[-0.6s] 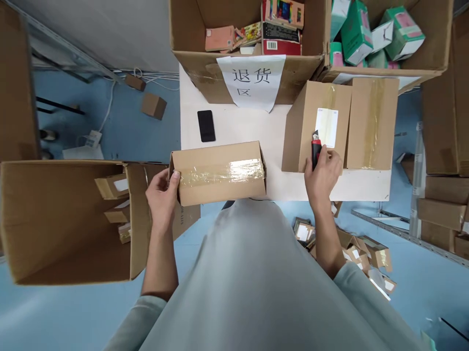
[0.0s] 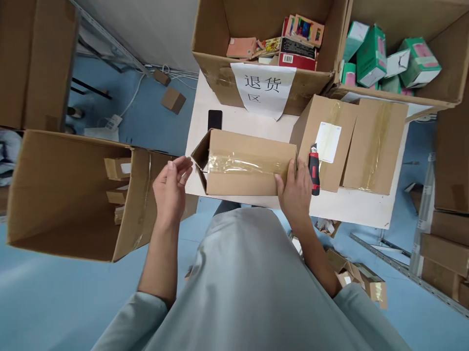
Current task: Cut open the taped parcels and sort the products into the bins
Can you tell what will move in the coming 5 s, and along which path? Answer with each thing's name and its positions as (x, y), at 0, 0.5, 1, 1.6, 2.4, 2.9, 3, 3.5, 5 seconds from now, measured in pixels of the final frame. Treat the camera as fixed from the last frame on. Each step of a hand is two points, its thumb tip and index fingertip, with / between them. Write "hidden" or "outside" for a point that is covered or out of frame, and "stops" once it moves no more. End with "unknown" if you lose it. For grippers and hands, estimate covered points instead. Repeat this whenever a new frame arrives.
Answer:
taped cardboard parcel with white label: (245, 164) (249, 164) (215, 168) (225, 180) (217, 169) (216, 172) (215, 172) (226, 175) (228, 171)
white packing wrap: hidden hidden hidden hidden hidden hidden hidden (224, 173) (238, 173)
left hand: (173, 160)/(185, 158) (202, 158)/(209, 168) (150, 148)/(170, 161) (211, 129)/(214, 117) (168, 169)/(176, 163) (157, 167)/(172, 173) (155, 168)/(170, 177) (187, 196)/(187, 179) (228, 188)/(227, 168)
right hand: (276, 174)/(290, 160) (284, 176)/(291, 163) (256, 176)/(259, 177) (262, 199)/(267, 195) (258, 178)/(275, 169) (256, 172)/(254, 155) (258, 169)/(256, 157) (264, 143)/(280, 137) (253, 206)/(256, 170)

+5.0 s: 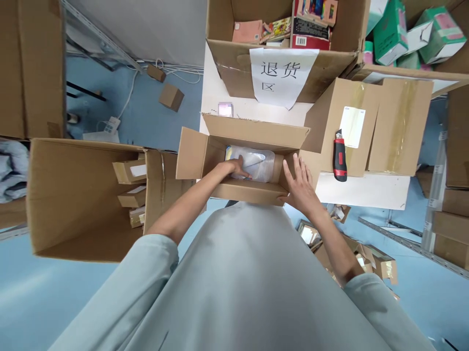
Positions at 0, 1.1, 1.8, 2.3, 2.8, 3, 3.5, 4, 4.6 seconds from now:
blue children's book: (236, 159) (246, 165) (245, 166) (243, 168) (241, 170) (241, 167) stops
white packing wrap: (255, 165) (267, 168) (268, 168) (267, 169) (266, 170) (266, 169) (274, 172) (274, 175) (273, 180)
left hand: (248, 181)/(242, 161) (238, 178)/(240, 174) (237, 180)/(243, 164) unknown
right hand: (277, 196)/(282, 160) (278, 198)/(277, 173) (279, 198)/(278, 172) (279, 196)/(278, 171) (280, 194)/(280, 176) (278, 194)/(280, 173) (277, 199)/(279, 174) (263, 182)/(265, 181) (255, 203)/(269, 193)

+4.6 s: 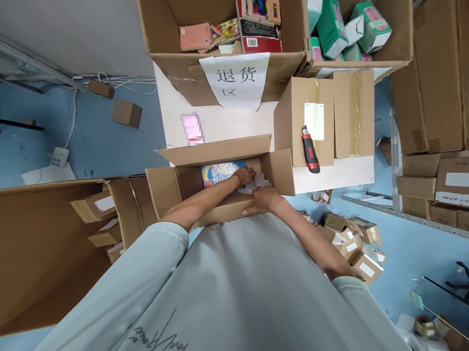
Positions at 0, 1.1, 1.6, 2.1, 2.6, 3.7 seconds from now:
taped cardboard parcel with white label: (224, 180) (222, 182) (210, 193) (197, 194) stops
blue children's book: (222, 174) (224, 177) (219, 151) (199, 125) (218, 121) (237, 116)
white packing wrap: (256, 183) (253, 166) (253, 154) (226, 158) stops
left hand: (250, 183)/(253, 184) (210, 169)/(213, 173) (168, 138)/(191, 135) (102, 90)/(72, 28) (180, 146)/(178, 135) (211, 158)/(213, 150)
right hand: (242, 212)/(254, 197) (241, 186)/(255, 185) (228, 177)/(247, 142) (223, 143)/(227, 137) (242, 67)/(249, 12) (254, 89)/(244, 90)

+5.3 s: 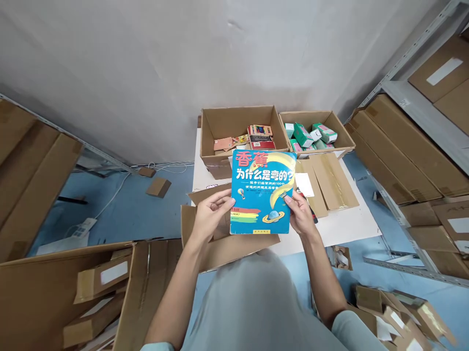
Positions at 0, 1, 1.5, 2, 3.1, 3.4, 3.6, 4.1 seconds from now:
taped cardboard parcel with white label: (224, 229) (224, 229) (230, 220) (260, 206) (387, 316) (342, 262) stops
blue children's book: (262, 192) (253, 142) hidden hidden hidden hidden hidden hidden
left hand: (236, 197)/(234, 189) (169, 202)/(172, 195) (191, 231)/(202, 226) (215, 221)/(224, 209) (433, 306)/(423, 293) (403, 294)/(393, 287) (383, 276)/(370, 270) (305, 218)/(300, 215)
right hand: (285, 194)/(277, 188) (284, 190)/(281, 194) (266, 217)/(269, 205) (354, 305)/(362, 268) outside outside (403, 300)/(390, 294) (331, 220)/(328, 216)

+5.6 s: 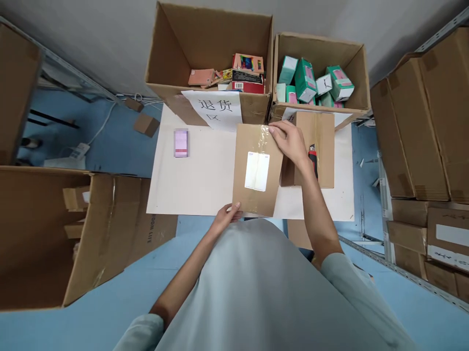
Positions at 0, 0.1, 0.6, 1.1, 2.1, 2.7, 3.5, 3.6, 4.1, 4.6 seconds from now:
taped cardboard parcel with white label: (257, 171) (254, 172) (222, 177) (223, 188) (226, 180) (238, 178) (210, 176) (212, 176) (227, 179) (221, 169)
left hand: (242, 202)/(239, 205) (234, 197)/(236, 206) (181, 185)/(181, 180) (188, 213)/(190, 187) (193, 185)/(194, 182) (208, 199)/(207, 185) (176, 186)/(173, 182) (179, 186)/(177, 180) unknown
right hand: (268, 127)/(265, 127) (267, 130)/(265, 130) (262, 172)/(262, 168) (257, 199)/(262, 190) (252, 191)/(258, 185) (274, 193)/(271, 195) (225, 194)/(231, 184) (233, 194)/(236, 183) (260, 170)/(262, 171) (263, 177)/(263, 174)

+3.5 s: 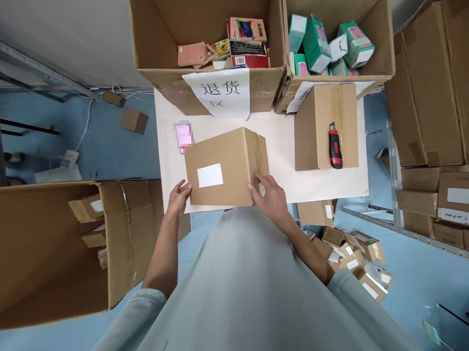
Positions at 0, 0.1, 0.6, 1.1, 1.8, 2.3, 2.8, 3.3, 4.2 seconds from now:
red and black utility knife: (335, 146) (335, 146) (335, 146) (335, 146) (332, 140) (347, 138) (319, 162) (234, 177) (217, 179)
taped cardboard parcel with white label: (226, 168) (228, 168) (242, 169) (242, 160) (243, 168) (243, 168) (243, 168) (246, 171) (239, 174)
right hand: (251, 185)/(253, 174) (258, 184)/(258, 172) (278, 156)/(277, 156) (291, 162)/(286, 159) (326, 147)/(332, 139) (343, 143)/(346, 136) (327, 161)/(317, 159) (233, 180)/(234, 173) (226, 180)/(222, 174)

